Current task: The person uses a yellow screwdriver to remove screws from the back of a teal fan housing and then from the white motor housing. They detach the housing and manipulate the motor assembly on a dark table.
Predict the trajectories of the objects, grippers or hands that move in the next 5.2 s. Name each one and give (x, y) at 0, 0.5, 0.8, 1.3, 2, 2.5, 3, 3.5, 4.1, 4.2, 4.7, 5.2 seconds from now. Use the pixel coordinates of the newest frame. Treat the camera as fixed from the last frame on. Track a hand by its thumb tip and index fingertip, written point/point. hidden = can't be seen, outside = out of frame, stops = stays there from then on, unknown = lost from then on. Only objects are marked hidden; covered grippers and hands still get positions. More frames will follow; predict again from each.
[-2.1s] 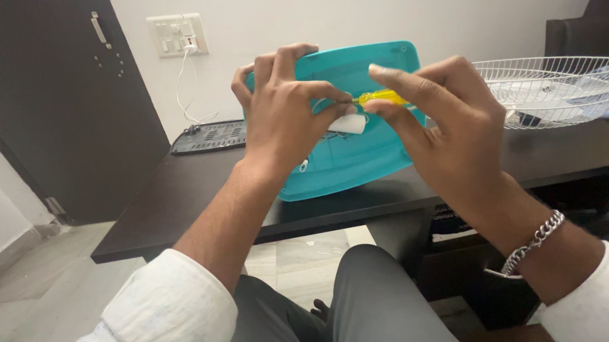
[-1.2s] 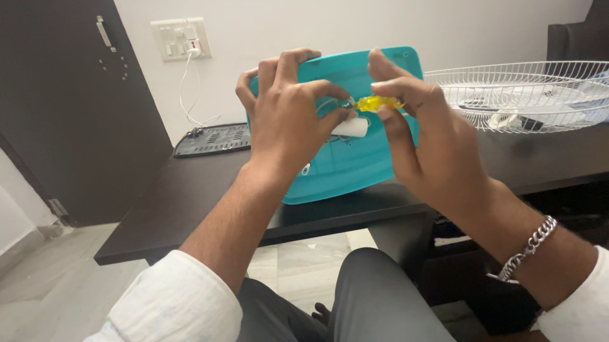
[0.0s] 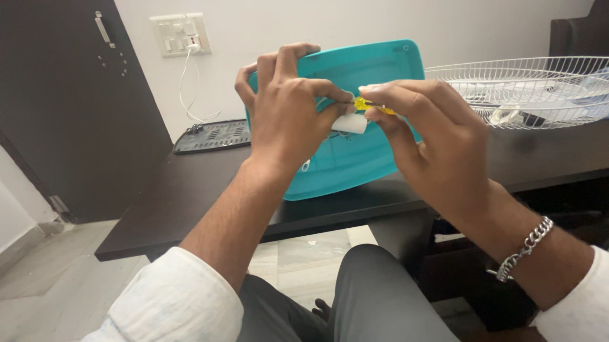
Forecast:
right hand: (373, 115)/(371, 97) (362, 118)/(358, 99) (365, 122)/(366, 94) (370, 125)/(368, 101) (384, 118)/(371, 98) (388, 101)/(383, 142) (396, 81)/(388, 128) (410, 87)/(410, 128) (384, 141)/(378, 127) (375, 124)/(372, 139) (399, 94)/(378, 113) (381, 136)/(377, 146)

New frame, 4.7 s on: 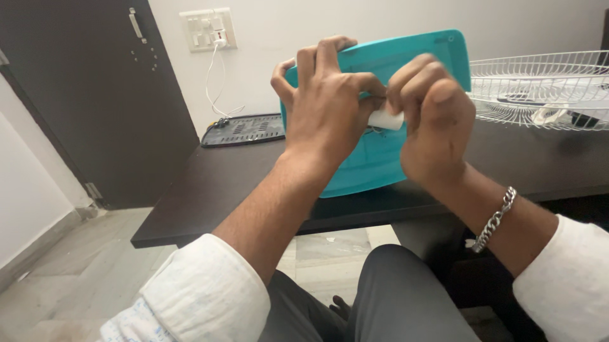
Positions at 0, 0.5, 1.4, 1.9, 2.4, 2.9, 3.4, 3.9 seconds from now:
yellow screwdriver: hidden hidden (428, 135) (409, 92) (440, 115) (404, 102) (416, 106) (431, 110)
right hand: (443, 91)/(414, 110) (417, 135)/(411, 145) (462, 114)/(429, 145) (454, 84)/(421, 84) (484, 88)/(438, 131) (473, 93)/(432, 106) (482, 68)/(452, 117) (431, 132)/(419, 107)

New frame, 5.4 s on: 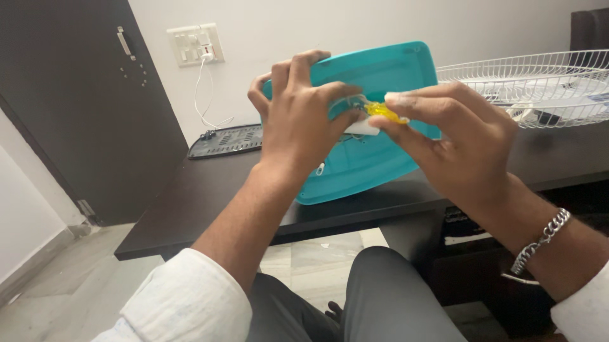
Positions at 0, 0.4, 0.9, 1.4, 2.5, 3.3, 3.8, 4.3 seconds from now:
teal fan housing: (352, 122) (351, 120) (349, 121) (353, 117) (350, 118) (349, 117) (349, 116) (340, 115)
left hand: (361, 118)/(354, 96) (360, 116)/(354, 104) (358, 117)/(351, 105) (364, 115)/(362, 104) (358, 113)/(358, 107) (359, 113)/(355, 105) (363, 122)/(346, 65) (382, 117)/(399, 84)
right hand: (369, 125)/(389, 98) (383, 125)/(391, 87) (380, 123)/(388, 88) (381, 117)/(370, 101) (382, 126)/(383, 88) (389, 121)/(393, 87) (379, 129)/(389, 88) (385, 109)/(411, 95)

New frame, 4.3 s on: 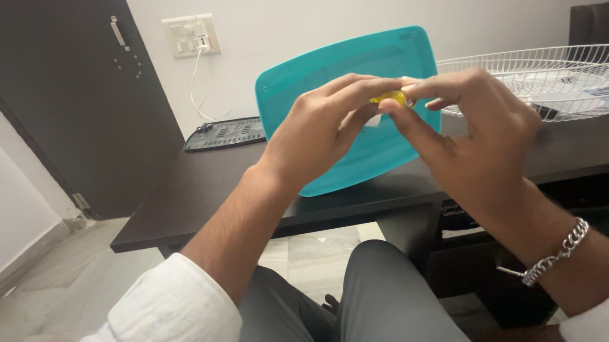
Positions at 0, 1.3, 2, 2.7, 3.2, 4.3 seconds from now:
yellow screwdriver: (390, 98) (367, 109) (373, 113) (390, 109) (375, 118) (390, 119)
white cylindrical capacitor: (372, 120) (372, 120) (372, 120) (355, 117) (352, 115) (351, 113)
left hand: (382, 111)/(401, 78) (365, 108)/(355, 91) (355, 104)/(353, 77) (350, 97)/(350, 91) (348, 97)/(349, 90) (220, 138)/(221, 135)
right hand: (386, 102)/(414, 88) (366, 123)/(368, 98) (365, 122)/(373, 98) (352, 131)/(374, 93) (344, 129)/(364, 93) (353, 129)/(369, 96)

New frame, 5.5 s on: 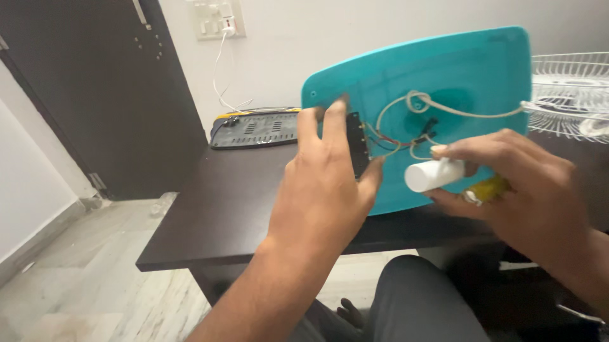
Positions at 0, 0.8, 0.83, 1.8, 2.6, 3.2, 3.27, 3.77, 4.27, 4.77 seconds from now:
yellow screwdriver: (486, 191) (436, 190) (429, 193) (492, 211) (607, 136) (595, 96) (594, 102) (546, 159) (449, 241) (348, 232)
teal fan housing: (419, 122) (419, 122) (419, 122) (419, 122) (391, 113) (381, 29) (390, 28) (398, 17) (439, 58) (462, 109)
white cylindrical capacitor: (434, 174) (385, 179) (379, 180) (464, 210) (573, 138) (535, 108) (534, 119) (501, 165) (410, 247) (310, 232)
push-button switch assembly: (357, 143) (337, 165) (333, 165) (456, 179) (533, 126) (522, 87) (517, 95) (474, 149) (402, 216) (322, 196)
left hand: (378, 160)/(338, 97) (342, 181)/(319, 124) (340, 181)/(318, 125) (504, 208)/(489, 152) (327, 156)/(323, 146) (315, 82)/(295, 39) (313, 75)/(293, 26) outside outside (551, 17)/outside
right hand: (433, 197)/(444, 149) (381, 205)/(388, 155) (377, 206)/(383, 157) (439, 229)/(454, 156) (537, 146)/(537, 126) (533, 100)/(512, 90) (525, 105)/(508, 100) (481, 166)/(474, 150) (422, 230)/(429, 212) (313, 210)/(309, 205)

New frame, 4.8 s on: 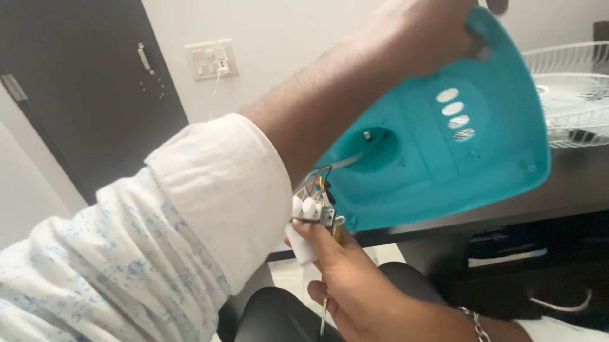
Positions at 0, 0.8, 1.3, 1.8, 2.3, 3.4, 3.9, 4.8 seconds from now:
yellow screwdriver: (336, 242) (301, 261) (307, 226) (523, 106) (515, 85) (509, 83) (524, 123) (543, 96)
teal fan housing: (433, 128) (413, 149) (422, 149) (422, 149) (404, 154) (393, 148) (380, 132) (357, 151)
white cylindrical capacitor: (302, 244) (265, 229) (282, 228) (274, 219) (278, 220) (288, 202) (288, 202) hidden
push-button switch assembly: (312, 211) (269, 198) (291, 185) (281, 182) (267, 185) (271, 233) stops
white wire fan grille: (571, 97) (571, 97) (571, 97) (571, 97) (571, 97) (571, 97) (548, 107) (531, 118)
left hand: (490, 50)/(501, 12) (362, 117)/(328, 58) (305, 211)/(305, 179) (277, 204)/(297, 178) (283, 201)/(276, 185) (311, 123)/(314, 117) (292, 125)/(295, 116) (279, 130)/(278, 123)
right hand: (302, 221)/(301, 220) (270, 218)/(270, 223) (294, 247)/(287, 231) (446, 149)/(452, 152) (448, 99)/(482, 97) (481, 97)/(494, 99) (512, 153)/(541, 146) (508, 132)/(546, 123)

